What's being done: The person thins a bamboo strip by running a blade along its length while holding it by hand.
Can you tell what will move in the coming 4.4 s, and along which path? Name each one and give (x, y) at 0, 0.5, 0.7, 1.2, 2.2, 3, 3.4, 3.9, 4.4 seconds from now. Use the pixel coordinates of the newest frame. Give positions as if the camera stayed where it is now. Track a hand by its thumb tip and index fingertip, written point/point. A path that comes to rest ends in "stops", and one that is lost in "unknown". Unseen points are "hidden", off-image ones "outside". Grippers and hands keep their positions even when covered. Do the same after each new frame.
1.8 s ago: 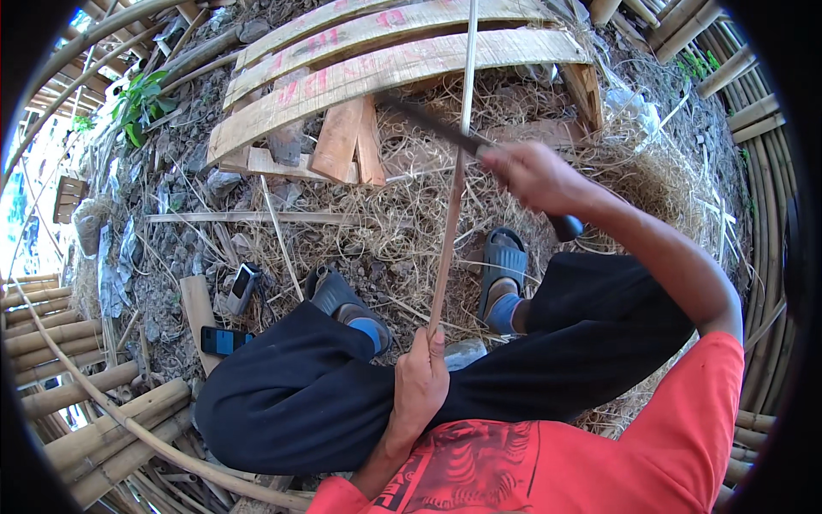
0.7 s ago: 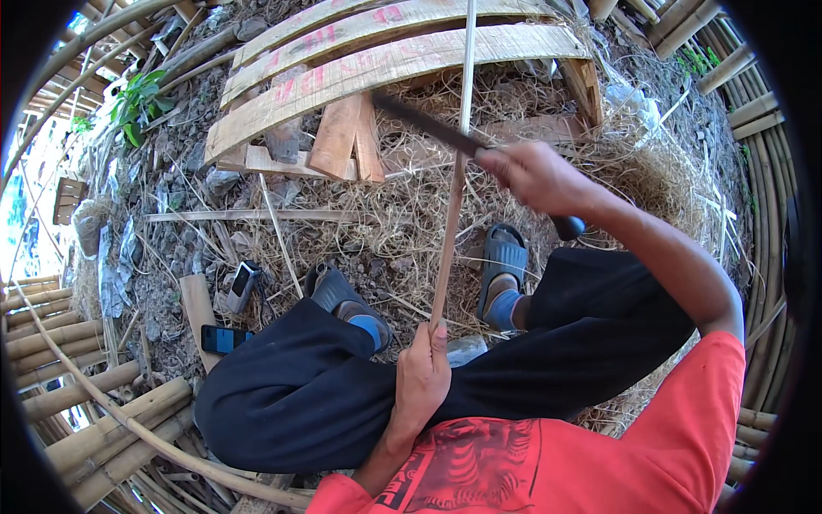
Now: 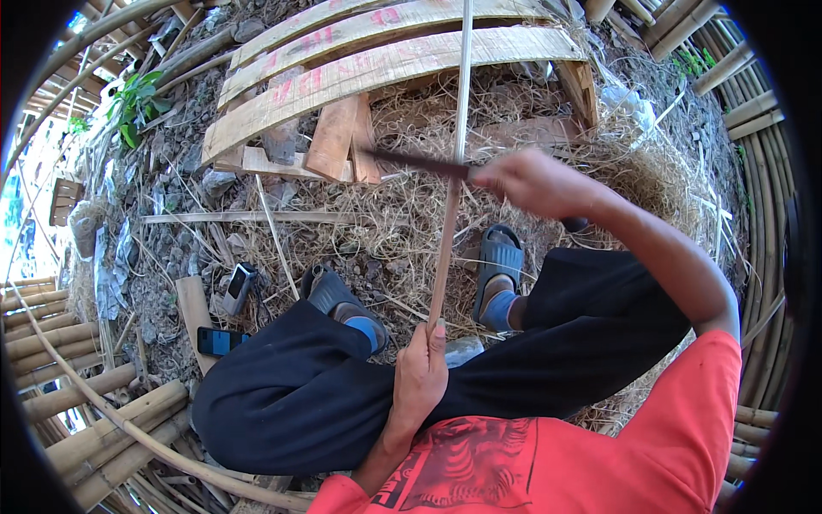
long thin bamboo strip: (456, 180) (456, 179) (453, 174) (454, 177) (445, 199) (451, 187) (455, 192) (450, 190) (432, 185)
long knife with dark handle: (467, 173) (471, 173) (469, 198) (465, 206) (474, 170) (460, 219) (548, 84) (512, 98) (488, 146)
left hand: (441, 324)/(438, 336) (441, 321)/(440, 342) (437, 324)/(438, 343) (439, 329)/(442, 343) (426, 351)/(432, 371) (421, 373)/(424, 388) (419, 380)/(421, 396) (403, 389)/(422, 402) (392, 369)/(403, 387)
right hand: (478, 170)/(493, 189) (485, 166)/(480, 176) (480, 199)/(500, 209) (502, 187)/(503, 175) (503, 132)/(507, 132) (481, 190)/(483, 181) (581, 82)/(583, 82) (544, 97)/(542, 88) (534, 163)/(492, 116)

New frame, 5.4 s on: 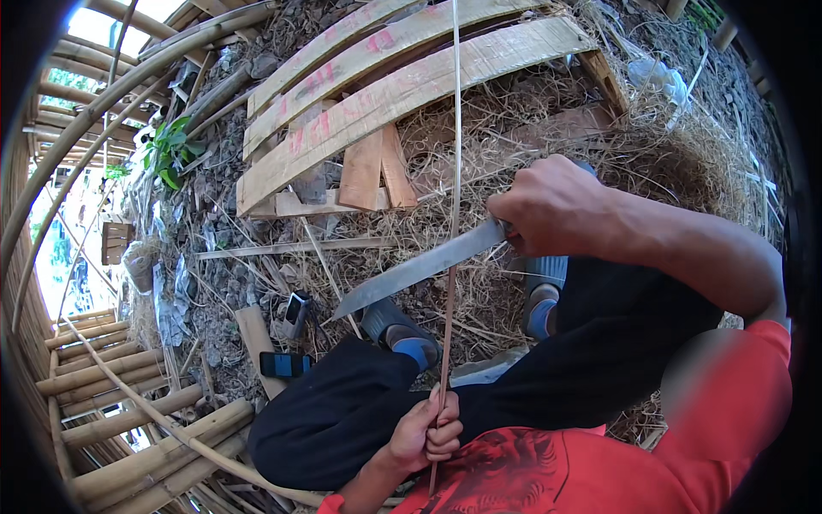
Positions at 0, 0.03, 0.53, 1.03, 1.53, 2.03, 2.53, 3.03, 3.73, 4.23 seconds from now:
long thin bamboo strip: (455, 225) (454, 225) (460, 225) (463, 220) (462, 216) (456, 214) (454, 225) (457, 229) (467, 222) (480, 219)
long knife with dark handle: (465, 247) (466, 244) (473, 250) (509, 92) (507, 113) (489, 217) (504, 153) (489, 165) (498, 141) (513, 89)
left hand: (430, 387)/(438, 419) (430, 387)/(438, 419) (431, 392)/(438, 426) (429, 398)/(434, 432) (432, 396)/(437, 429) (431, 388)/(435, 424) (432, 395)/(437, 429) stops
right hand: (521, 233)/(522, 218) (522, 230)/(522, 216) (530, 233)/(525, 227) (564, 110)/(567, 114) (562, 121)/(568, 123) (547, 190)/(548, 183) (565, 157)/(562, 152) (545, 158)/(549, 154) (552, 140)/(551, 139) (563, 121)/(562, 119)

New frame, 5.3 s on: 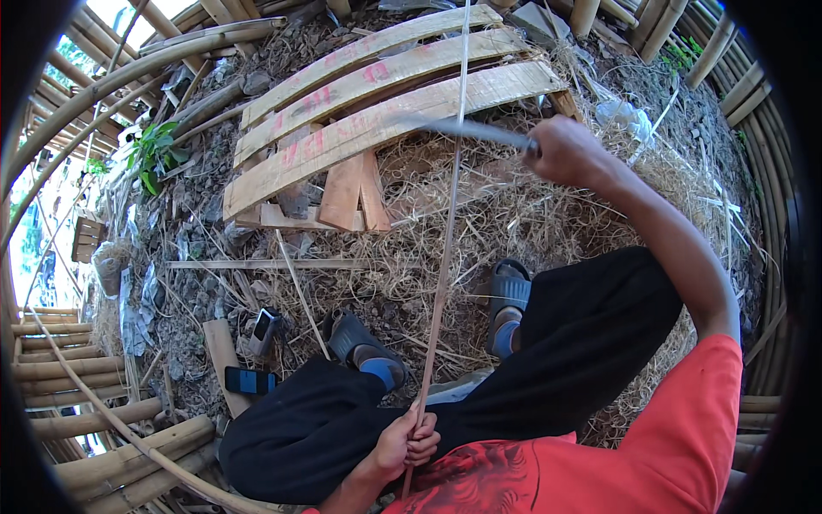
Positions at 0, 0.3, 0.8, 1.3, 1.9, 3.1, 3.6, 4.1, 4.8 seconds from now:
long thin bamboo strip: (448, 234) (449, 233) (454, 229) (458, 235) (452, 239) (458, 266) (444, 301) (423, 307) (428, 265)
long knife with dark handle: (489, 134) (493, 131) (502, 126) (467, 262) (457, 283) (494, 131) (467, 153) (469, 168) (451, 226)
left hand: (413, 397)/(415, 435) (414, 397)/(417, 434) (415, 395)/(422, 432) (424, 394)/(435, 427) (423, 393)/(434, 424) (410, 418)/(420, 450) (394, 447)/(402, 477) (376, 453)/(381, 482) (427, 351)/(404, 327)
right hand: (535, 153)/(545, 158) (540, 152)/(545, 155) (545, 150)/(554, 154) (520, 247)/(522, 234) (510, 260)/(509, 248) (533, 157)/(549, 156) (513, 170)/(520, 154) (516, 182)/(519, 160) (499, 219)/(506, 210)

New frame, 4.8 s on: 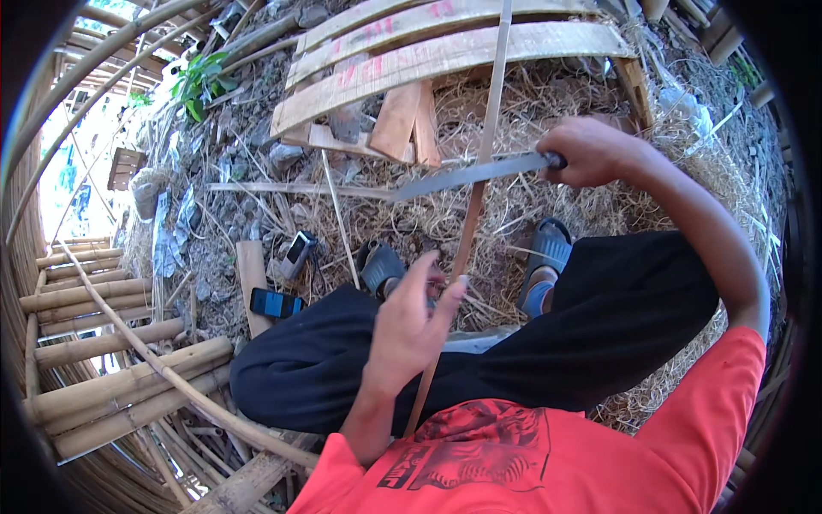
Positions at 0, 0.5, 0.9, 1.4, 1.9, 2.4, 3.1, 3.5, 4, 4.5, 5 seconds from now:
long thin bamboo strip: (477, 199) (492, 164) (492, 169) (497, 175) (499, 172) (500, 172) (495, 180) (492, 176) (495, 179) (488, 189) (485, 189)
long knife with dark handle: (503, 167) (497, 208) (543, 95) (546, 94) (543, 90) (549, 96) (517, 162) (526, 201) (544, 118) (534, 140) (541, 127)
left hand: (462, 287)/(441, 260) (457, 273)/(460, 303) (457, 292)/(457, 325) (457, 305)/(457, 338) (457, 312)/(459, 346) (455, 322)/(457, 354) (446, 345)/(465, 339) (452, 348)/(461, 326) (449, 350)/(460, 329) (450, 339)/(461, 323) (446, 349)/(459, 332)
right hand: (553, 169)/(561, 163) (555, 187)/(557, 182) (586, 119)/(592, 122) (587, 111)/(591, 112) (589, 118)/(593, 122) (591, 122)/(594, 125) (576, 161)/(578, 155) (584, 185)/(581, 174) (600, 142)/(604, 147) (590, 152)/(592, 149) (593, 143)/(598, 144)

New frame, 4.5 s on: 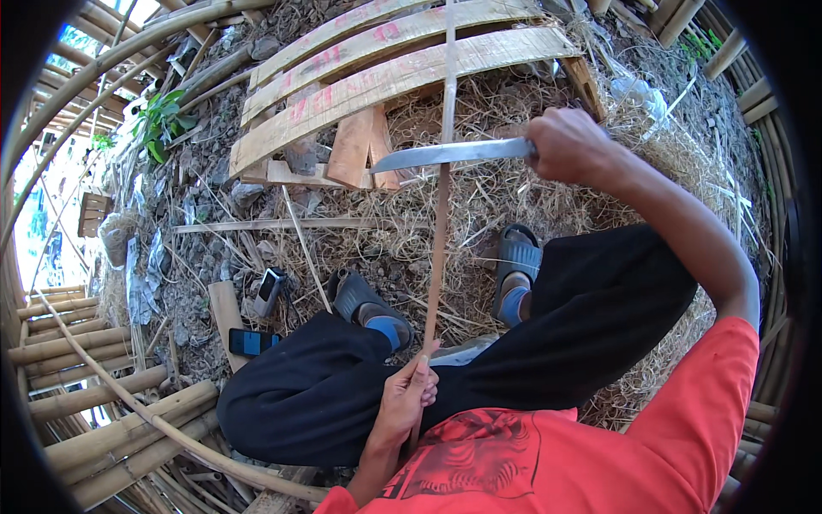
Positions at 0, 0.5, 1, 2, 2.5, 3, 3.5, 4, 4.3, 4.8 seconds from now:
long knife with dark handle: (482, 150) (487, 137) (482, 139) (491, 138) (464, 212) (484, 101) (486, 125) (485, 119) (489, 109) (490, 100)
left hand: (426, 358)/(435, 341) (424, 368)/(434, 350) (423, 375)/(431, 357) (428, 378)/(435, 370) (426, 386)/(434, 379) (424, 388)/(434, 380) (431, 386)/(434, 377) (428, 385)/(434, 377) (432, 388)/(434, 375) (435, 381)/(436, 369)
right hand: (538, 153)/(541, 150) (540, 144)/(545, 144) (537, 147)/(540, 149) (546, 147)/(546, 148) (521, 182)/(519, 180) (540, 123)/(539, 124) (539, 122)/(540, 122) (538, 139)/(542, 139) (537, 112)/(543, 113) (537, 121)/(544, 124)

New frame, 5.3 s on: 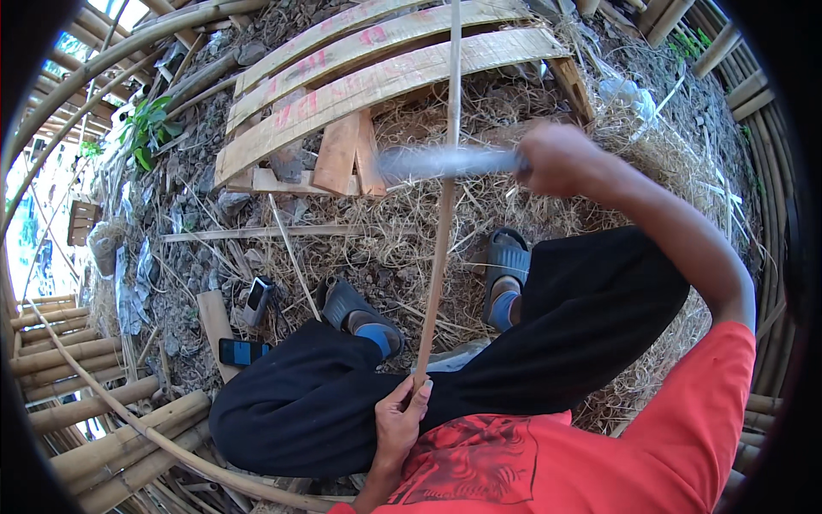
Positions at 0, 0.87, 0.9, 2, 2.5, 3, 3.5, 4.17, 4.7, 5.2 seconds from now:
long knife with dark handle: (483, 162) (469, 274) (464, 237) (482, 142) (485, 108) (469, 207) (477, 131) (452, 125) (473, 91) (485, 79)
left hand: (429, 382)/(431, 372) (428, 381)/(427, 371) (429, 382)/(427, 371) (433, 382)/(434, 373) (435, 382)/(436, 375) (431, 382)/(432, 375) (428, 397)/(429, 387) (413, 413)/(415, 409) (408, 421)/(411, 415) (402, 420)/(411, 436)
right hand: (531, 167)/(539, 165) (509, 187)/(514, 183) (510, 176)/(516, 172) (526, 154)/(527, 154) (535, 125)/(542, 127) (523, 193)/(521, 184) (529, 139)/(535, 141) (507, 126)/(514, 123) (522, 110)/(530, 115) (523, 103)/(538, 108)

